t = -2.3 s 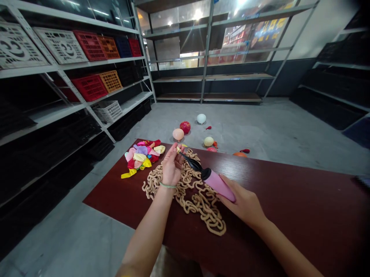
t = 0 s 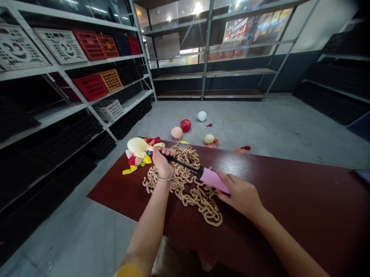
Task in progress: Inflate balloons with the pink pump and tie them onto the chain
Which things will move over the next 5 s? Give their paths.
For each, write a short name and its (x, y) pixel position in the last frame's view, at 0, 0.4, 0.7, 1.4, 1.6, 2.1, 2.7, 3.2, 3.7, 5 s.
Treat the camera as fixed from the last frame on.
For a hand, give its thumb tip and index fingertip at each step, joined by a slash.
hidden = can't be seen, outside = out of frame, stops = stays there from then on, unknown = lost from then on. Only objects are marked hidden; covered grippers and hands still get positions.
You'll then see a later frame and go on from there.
pale yellow balloon: (138, 146) (170, 140) (147, 128) (144, 123) (134, 137) (154, 139) (168, 140) (163, 144) (145, 133) (171, 137)
left hand: (155, 144)/(161, 150) (189, 146)/(192, 154) (166, 131)/(169, 138) (163, 132)/(164, 139) (153, 130)/(155, 137) (171, 139)/(171, 146) (189, 144)/(188, 151) (181, 141)/(181, 147) (165, 131)/(165, 137) (189, 138)/(190, 144)

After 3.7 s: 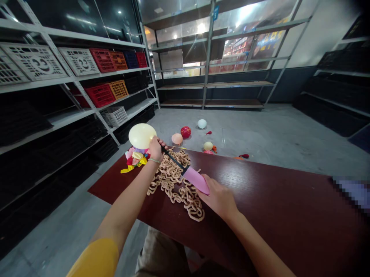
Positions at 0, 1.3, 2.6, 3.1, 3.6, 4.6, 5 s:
pale yellow balloon: (142, 136) (164, 140) (145, 124) (142, 132) (159, 140) (144, 136) (153, 143)
left hand: (160, 135)/(159, 140) (180, 142)/(180, 146) (165, 134)/(166, 140) (164, 139)/(164, 144) (179, 146)/(182, 153) (166, 140)/(167, 146) (175, 144)/(177, 151)

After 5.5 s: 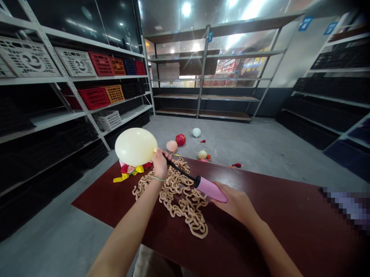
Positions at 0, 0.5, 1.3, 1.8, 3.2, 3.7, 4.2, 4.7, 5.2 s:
pink hand pump: (207, 187) (204, 186) (204, 185) (203, 185) (216, 185) (220, 182) (207, 184) (216, 184) (220, 182)
pale yellow balloon: (136, 146) (157, 144) (156, 147) (145, 160) (139, 164) (144, 157) (146, 159) (140, 161) (137, 154)
left hand: (160, 147)/(163, 152) (179, 154)/(183, 162) (175, 158)/(178, 166) (174, 163)/(178, 168) (172, 163)/(178, 163) (171, 161)/(175, 166) (178, 163)/(184, 170) (173, 162)/(178, 169) (170, 160)/(173, 166)
right hand: (215, 198)/(212, 184) (210, 198)/(208, 183) (212, 196)/(212, 181) (214, 193)/(214, 182) (226, 190)/(225, 181) (232, 188)/(229, 178) (217, 191)/(216, 180) (226, 190)/(226, 180) (232, 189)/(228, 178)

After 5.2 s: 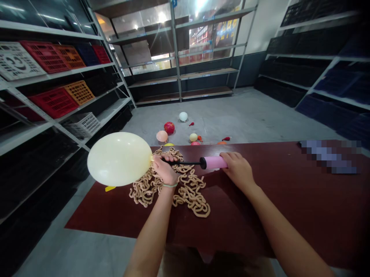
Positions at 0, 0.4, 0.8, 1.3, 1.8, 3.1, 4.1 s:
pink hand pump: (213, 162) (200, 167) (215, 162) (204, 165) (197, 170) (194, 165) (194, 165)
pale yellow balloon: (120, 158) (128, 164) (122, 164) (127, 164) (123, 169) (152, 126) (164, 126)
left hand: (158, 154)/(164, 159) (166, 155)/(173, 161) (156, 156)/(162, 160) (163, 155)/(171, 160) (163, 158)/(168, 162) (162, 150)/(162, 162) (172, 155)/(172, 164)
right hand: (225, 165)/(220, 156) (212, 171)/(208, 162) (225, 165)/(221, 156) (217, 170)/(211, 160) (207, 174)/(202, 162) (206, 171)/(200, 161) (205, 172)/(202, 160)

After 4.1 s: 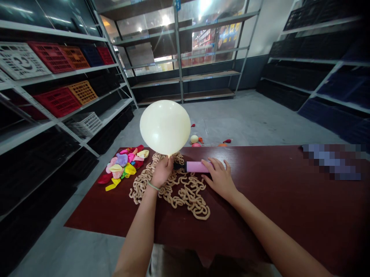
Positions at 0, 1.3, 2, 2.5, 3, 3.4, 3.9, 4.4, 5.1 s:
pale yellow balloon: (165, 127) (230, 149) (221, 132) (217, 124) (193, 121) (192, 136) (199, 137) (199, 136) (190, 137)
tan elastic loop: hidden hidden hidden hidden hidden (200, 190) (204, 172) (201, 166) (189, 161)
left hand: (173, 156)/(172, 165) (191, 168)/(191, 172) (189, 164)/(190, 171) (182, 156)/(185, 161) (180, 156)/(181, 157) (179, 155)/(178, 156) (180, 155)/(180, 157) (179, 155)/(179, 156) (174, 152)/(175, 156)
right hand: (205, 174)/(203, 161) (190, 171)/(187, 158) (195, 155)/(187, 154) (197, 149)/(183, 151) (194, 160)/(174, 162) (200, 192)/(196, 191) (211, 163)/(211, 161) (199, 158)/(200, 156) (188, 158)/(191, 156)

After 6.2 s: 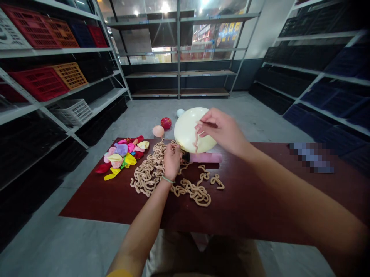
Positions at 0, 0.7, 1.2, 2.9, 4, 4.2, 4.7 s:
pale yellow balloon: (195, 130) (203, 129) (202, 130) (202, 126) (218, 145) (221, 147) (231, 151)
tan elastic loop: (197, 136) (177, 132) (177, 135) (186, 152) (205, 136) (212, 129) (221, 123)
left hand: (179, 144)/(178, 148) (181, 147)/(180, 145) (180, 146)/(181, 145) (177, 145)/(177, 149) (197, 147)/(195, 150) (201, 141)/(197, 146) (202, 128)/(197, 133)
right hand: (196, 126)/(203, 125) (177, 125)/(177, 126) (179, 130)/(176, 130) (192, 153)/(191, 155) (211, 121)/(210, 123) (220, 116)/(218, 118) (240, 114)/(236, 113)

